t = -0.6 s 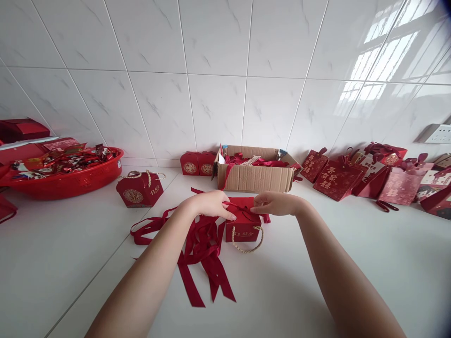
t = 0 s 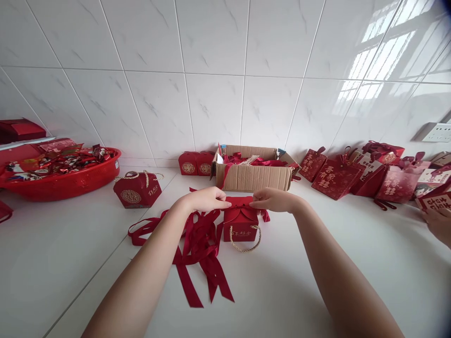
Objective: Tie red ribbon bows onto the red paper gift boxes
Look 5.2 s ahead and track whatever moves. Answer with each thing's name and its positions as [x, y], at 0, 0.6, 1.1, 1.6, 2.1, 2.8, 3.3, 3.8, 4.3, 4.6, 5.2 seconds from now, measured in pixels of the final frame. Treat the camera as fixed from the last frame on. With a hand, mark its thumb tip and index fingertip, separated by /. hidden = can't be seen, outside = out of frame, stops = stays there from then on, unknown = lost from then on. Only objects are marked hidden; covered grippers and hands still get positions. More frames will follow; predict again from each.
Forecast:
red satin ribbon: [240, 207] [240, 207] [240, 207] [247, 196] [250, 195] [243, 197] [245, 189] [246, 197] [243, 197] stops
left hand: [233, 206]/[217, 206] [231, 208]/[217, 206] [229, 208]/[213, 207] [242, 200]/[245, 194] [249, 201]/[244, 202] [246, 196]/[247, 195] [245, 197]/[242, 194] [241, 192]/[239, 191] [241, 190]/[242, 193] [240, 190]/[241, 195] [237, 197]/[235, 193]
right hand: [250, 207]/[261, 211] [252, 208]/[261, 209] [255, 206]/[267, 212] [254, 195]/[250, 197] [257, 186]/[260, 195] [249, 201]/[246, 202] [265, 184]/[266, 180] [256, 198]/[256, 201] [246, 204]/[247, 201] [238, 203]/[242, 207] [240, 199]/[244, 203]

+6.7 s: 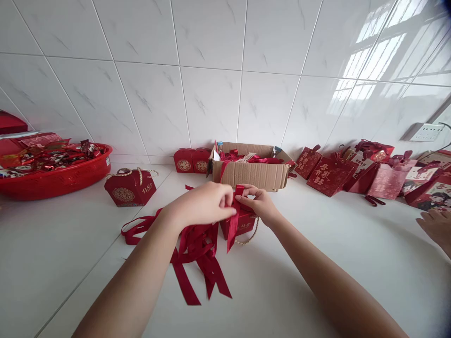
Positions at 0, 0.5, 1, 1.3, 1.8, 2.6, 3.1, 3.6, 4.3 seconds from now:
left hand: [236, 212]/[229, 211] [243, 186]/[240, 189] [243, 187]/[239, 188] [242, 196]/[237, 189] [241, 202]/[236, 192] [227, 200]/[223, 200] [228, 200]/[216, 199] [231, 204]/[224, 202] [231, 200]/[239, 207]
right hand: [238, 196]/[242, 201] [238, 199]/[239, 200] [237, 197]/[237, 197] [238, 196]/[239, 199] [237, 197]/[240, 199] [237, 199]/[240, 202] [235, 199]/[240, 202] [236, 201]/[238, 203] [235, 205]/[232, 207]

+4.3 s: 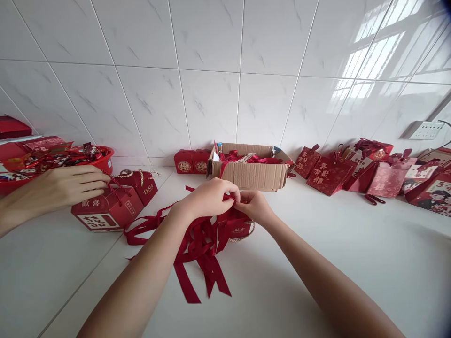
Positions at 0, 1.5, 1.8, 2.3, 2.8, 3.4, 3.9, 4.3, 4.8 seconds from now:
red paper gift box with rope handle: [235, 223] [235, 225] [232, 223] [231, 226] [231, 229] [231, 231] stops
red satin ribbon: [232, 202] [232, 199] [233, 200] [230, 203] [231, 205] [231, 207] [235, 209] [237, 210] [232, 210]
left hand: [230, 200]/[238, 207] [241, 179]/[240, 161] [234, 187]/[231, 189] [225, 202]/[226, 203] [229, 209]/[225, 209] [230, 211]/[225, 214] [231, 214]/[226, 217] stops
right hand: [234, 204]/[232, 207] [226, 202]/[237, 216] [229, 199]/[236, 210] [231, 197]/[235, 200] [230, 201]/[238, 208] [229, 203]/[231, 207] [232, 198]/[246, 200] [249, 186]/[257, 194] [233, 215]/[231, 211]

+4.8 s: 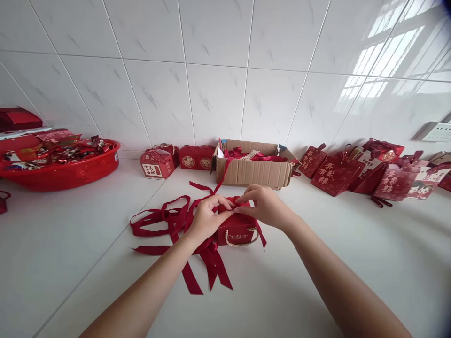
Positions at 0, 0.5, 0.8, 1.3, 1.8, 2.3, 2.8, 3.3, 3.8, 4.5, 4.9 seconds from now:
red paper gift box with rope handle: [237, 228] [236, 228] [236, 228] [232, 230] [236, 233] [238, 238] [238, 236] [238, 240] [237, 242] stops
red satin ribbon: [235, 206] [235, 205] [235, 205] [232, 207] [234, 212] [239, 220] [238, 222] [235, 216] [233, 221] [236, 217] [234, 217]
left hand: [233, 211]/[230, 212] [231, 209]/[231, 211] [230, 208]/[229, 207] [229, 206]/[228, 203] [231, 211]/[237, 210] [231, 217]/[237, 219] [230, 219]/[234, 220] [231, 213]/[234, 216] [228, 211]/[232, 218] [230, 222]/[236, 221] [232, 213]/[229, 219]
right hand: [237, 210]/[234, 207] [235, 212]/[233, 210] [236, 209]/[235, 210] [231, 209]/[232, 216] [238, 211]/[230, 219] [254, 227]/[248, 222] [263, 237]/[252, 240] [242, 213]/[233, 209] [251, 221]/[227, 230] stops

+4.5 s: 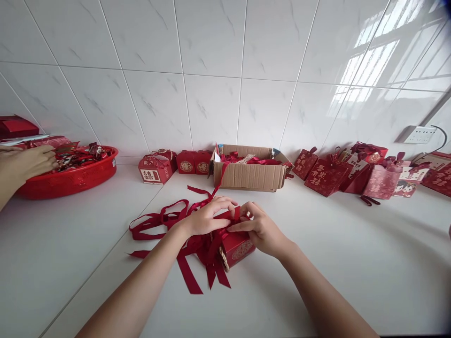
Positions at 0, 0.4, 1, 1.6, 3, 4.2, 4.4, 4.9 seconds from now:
left hand: [227, 222]/[233, 222] [229, 214]/[226, 220] [226, 217]/[221, 227] [223, 222]/[228, 224] [230, 218]/[221, 225] [236, 217]/[218, 221] stops
right hand: [247, 223]/[226, 232] [248, 224]/[226, 232] [247, 224]/[225, 233] [247, 225]/[225, 233] [247, 226]/[224, 237] [243, 222]/[229, 232] [244, 218]/[239, 216] [240, 214]/[242, 222]

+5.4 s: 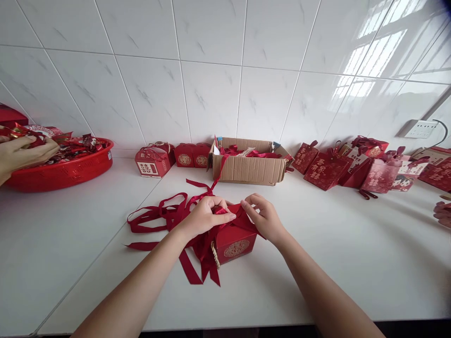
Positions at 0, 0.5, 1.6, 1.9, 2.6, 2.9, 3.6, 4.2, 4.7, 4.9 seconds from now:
left hand: [237, 216]/[222, 219] [236, 212]/[225, 217] [239, 217]/[224, 215] [236, 211]/[225, 214] [238, 217]/[229, 217] [236, 210]/[223, 216] [236, 210]/[231, 212] [238, 212]/[222, 214] [233, 203]/[229, 214] [230, 200]/[232, 212]
right hand: [243, 202]/[243, 212] [243, 200]/[251, 214] [242, 202]/[254, 216] [242, 202]/[252, 216] [245, 199]/[252, 212] [244, 199]/[252, 212] [243, 200]/[251, 214] [244, 198]/[246, 209] [250, 194]/[248, 207] [257, 190]/[249, 196]

